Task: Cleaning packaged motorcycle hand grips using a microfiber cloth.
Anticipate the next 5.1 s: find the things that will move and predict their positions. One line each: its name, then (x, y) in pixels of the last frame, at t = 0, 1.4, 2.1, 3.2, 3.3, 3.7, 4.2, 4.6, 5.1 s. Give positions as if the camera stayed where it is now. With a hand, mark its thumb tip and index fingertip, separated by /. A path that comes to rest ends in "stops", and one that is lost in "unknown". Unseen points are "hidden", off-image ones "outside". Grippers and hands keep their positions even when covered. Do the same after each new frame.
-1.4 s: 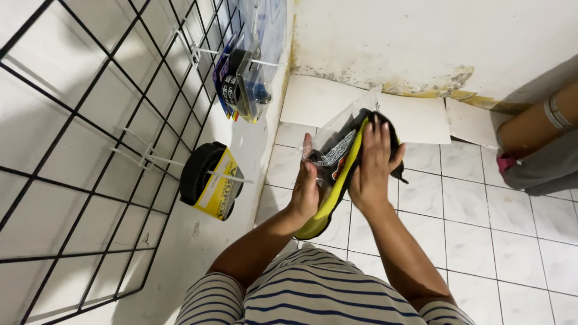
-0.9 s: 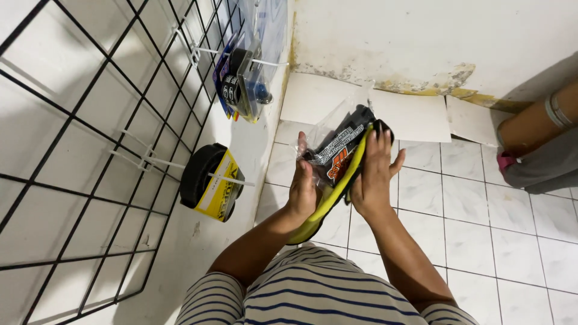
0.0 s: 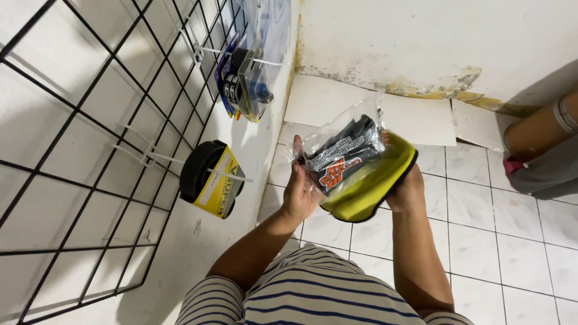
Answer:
black hand grips in clear plastic bag: (343, 153) (339, 159) (331, 159) (335, 156) (327, 182) (341, 155) (343, 152) (345, 149) (337, 179)
yellow and grey microfiber cloth: (375, 181) (370, 190) (347, 200) (360, 175) (368, 163) (350, 182) (361, 175) (363, 173) (364, 170)
left hand: (299, 165)/(299, 134) (312, 143)/(345, 142) (297, 148)/(332, 148) (312, 149)/(346, 157) (316, 155)/(347, 163) (309, 148)/(345, 149) (320, 151)/(342, 163) (315, 159)/(325, 136) (320, 166)/(338, 143)
right hand: (401, 152)/(396, 139) (378, 167)/(378, 138) (360, 193)/(346, 175) (334, 225)/(323, 183) (334, 211)/(331, 162) (328, 238)/(314, 193) (333, 219)/(326, 180) (342, 218)/(334, 176) (353, 208)/(346, 160)

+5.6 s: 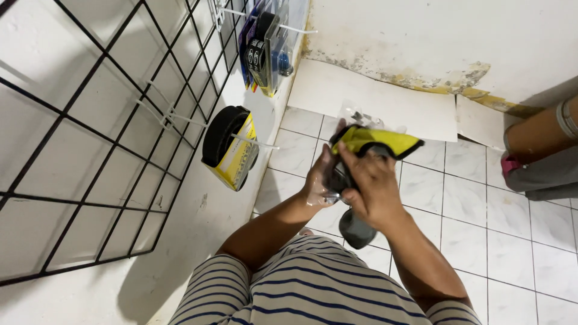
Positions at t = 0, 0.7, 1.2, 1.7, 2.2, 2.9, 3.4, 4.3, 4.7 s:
black hand grips in clear plastic bag: (336, 172) (350, 149) (345, 147) (339, 142) (349, 142) (333, 150) (341, 163) (334, 168) (349, 163)
yellow and grey microfiber cloth: (370, 153) (374, 177) (368, 188) (375, 177) (375, 161) (390, 185) (373, 180) (369, 171) (369, 193)
left hand: (321, 136)/(352, 130) (317, 133)/(349, 130) (306, 131)/(344, 129) (302, 127)/(338, 120) (320, 134)/(349, 132) (301, 131)/(341, 124) (309, 151)/(342, 156) (310, 155)/(343, 168) (303, 151)/(344, 151)
right hand: (340, 197)/(341, 146) (370, 196)/(363, 175) (364, 220)/(357, 201) (364, 206)/(359, 188) (350, 196)/(349, 179) (380, 207)/(385, 185) (361, 191)/(393, 150) (347, 171)/(364, 132) (369, 178)/(403, 146)

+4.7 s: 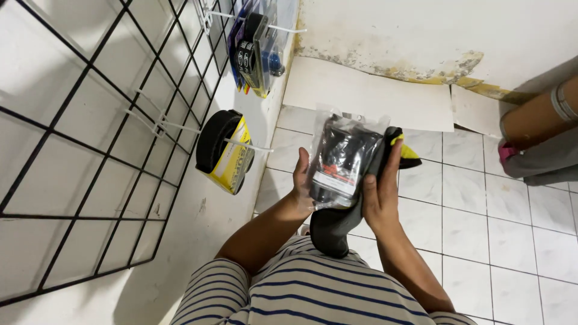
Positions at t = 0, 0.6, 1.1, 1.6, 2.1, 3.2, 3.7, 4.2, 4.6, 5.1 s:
black hand grips in clear plastic bag: (345, 160) (337, 156) (368, 143) (357, 138) (374, 134) (363, 134) (363, 150) (370, 155) (352, 138) (349, 155)
yellow and grey microfiber cloth: (366, 190) (355, 206) (376, 192) (359, 181) (374, 176) (363, 173) (393, 170) (394, 172) (370, 165) (370, 185)
left hand: (299, 150)/(340, 147) (294, 146)/(335, 146) (315, 145)/(324, 135) (329, 152)/(340, 135) (343, 148)/(353, 126) (349, 164)/(350, 132) (343, 166)/(347, 134) (345, 173)/(350, 140) (327, 151)/(331, 124) (329, 164)/(337, 134)
right hand: (365, 174)/(397, 140) (376, 175)/(373, 151) (387, 161)/(390, 144) (353, 189)/(354, 171) (355, 195)/(355, 164) (378, 160)/(355, 146) (409, 156)/(389, 142) (418, 140)/(400, 122) (348, 185)/(348, 165) (378, 146)/(399, 107)

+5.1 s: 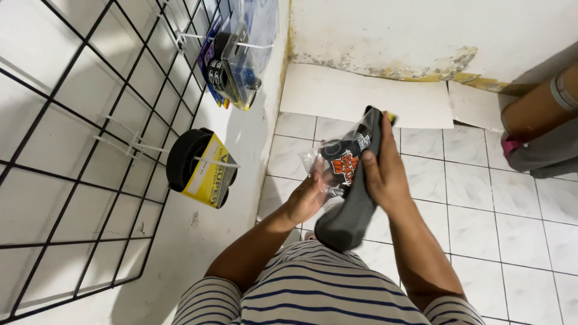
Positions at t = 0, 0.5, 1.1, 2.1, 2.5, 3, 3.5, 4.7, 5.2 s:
black hand grips in clear plastic bag: (339, 162) (340, 161) (345, 188) (343, 194) (385, 159) (387, 157) (350, 147) (341, 148) (345, 169)
yellow and grey microfiber cloth: (359, 191) (418, 178) (370, 191) (365, 200) (376, 198) (371, 195) (392, 183) (361, 133) (361, 173)
left hand: (319, 172)/(327, 141) (311, 151)/(324, 129) (333, 174)/(348, 159) (329, 179)/(346, 168) (320, 153)/(333, 142) (331, 164)/(330, 161) (317, 156)/(316, 164) (334, 164)/(331, 171) (337, 180)/(330, 182)
right hand: (365, 152)/(384, 114) (450, 161)/(453, 138) (375, 176)/(372, 156) (367, 177)/(367, 167) (425, 156)/(430, 138) (431, 160)/(427, 148) (441, 155)/(452, 154) (345, 155)/(358, 120) (405, 111)/(390, 113)

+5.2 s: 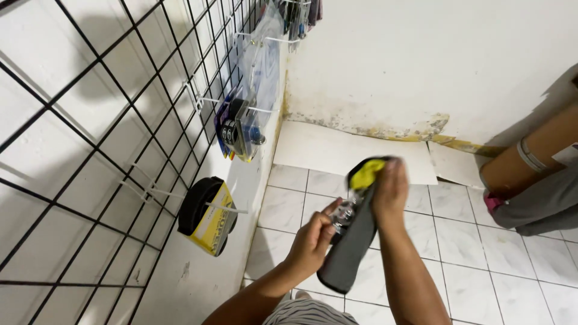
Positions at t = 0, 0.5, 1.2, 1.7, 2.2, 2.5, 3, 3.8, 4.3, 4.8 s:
black hand grips in clear plastic bag: (342, 217) (334, 180) (350, 177) (341, 217) (344, 208) (344, 181) (333, 190) (340, 225) (337, 222) hidden
yellow and grey microfiber cloth: (358, 221) (343, 202) (338, 207) (348, 236) (374, 225) (354, 209) (343, 212) (359, 256) (344, 244) (335, 229)
left hand: (334, 227)/(328, 230) (316, 203)/(319, 212) (325, 212)/(325, 220) (335, 223)/(330, 229) (315, 215)/(315, 222) (309, 208)/(312, 214) (300, 212)/(304, 217) (316, 235)/(315, 230) (320, 208)/(328, 207) (329, 212)/(335, 209)
right hand: (393, 163)/(380, 164) (326, 231)/(325, 211) (328, 228)/(335, 198) (355, 193)/(353, 175) (404, 186)/(400, 175) (315, 238)/(313, 211) (333, 231)/(339, 200) (366, 201)/(366, 205) (366, 205)/(365, 199) (347, 210)/(342, 202)

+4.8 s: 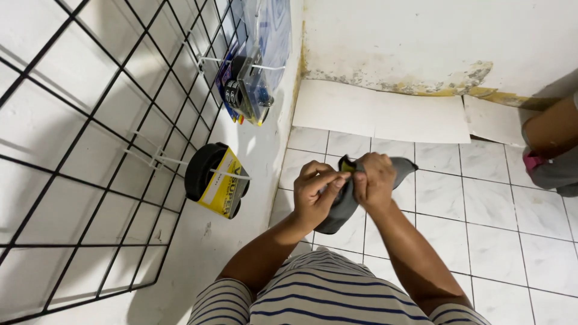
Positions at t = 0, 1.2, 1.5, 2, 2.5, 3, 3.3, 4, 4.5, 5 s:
black hand grips in clear plastic bag: hidden (343, 179) (334, 171) (345, 172) (342, 182) (348, 193) (341, 185) (333, 189) stops
yellow and grey microfiber cloth: (348, 194) (366, 173) (384, 175) (364, 192) (365, 214) (357, 206) (360, 203) (367, 206) (337, 205) (361, 199)
left hand: (340, 176)/(347, 173) (328, 168)/(336, 161) (292, 156)/(304, 152) (292, 170)/(307, 167) (286, 171)/(299, 171) (351, 176)/(353, 172) (343, 170)/(343, 168) (327, 163)/(327, 165) (332, 168)/(331, 171) (322, 165)/(322, 167)
right hand: (360, 175)/(356, 167) (360, 160)/(361, 155) (421, 135)/(413, 137) (381, 179)/(401, 148) (395, 156)/(382, 156) (367, 176)/(364, 170) (371, 188)/(367, 170) (390, 179)/(381, 169) (337, 177)/(341, 165) (368, 177)/(366, 166)

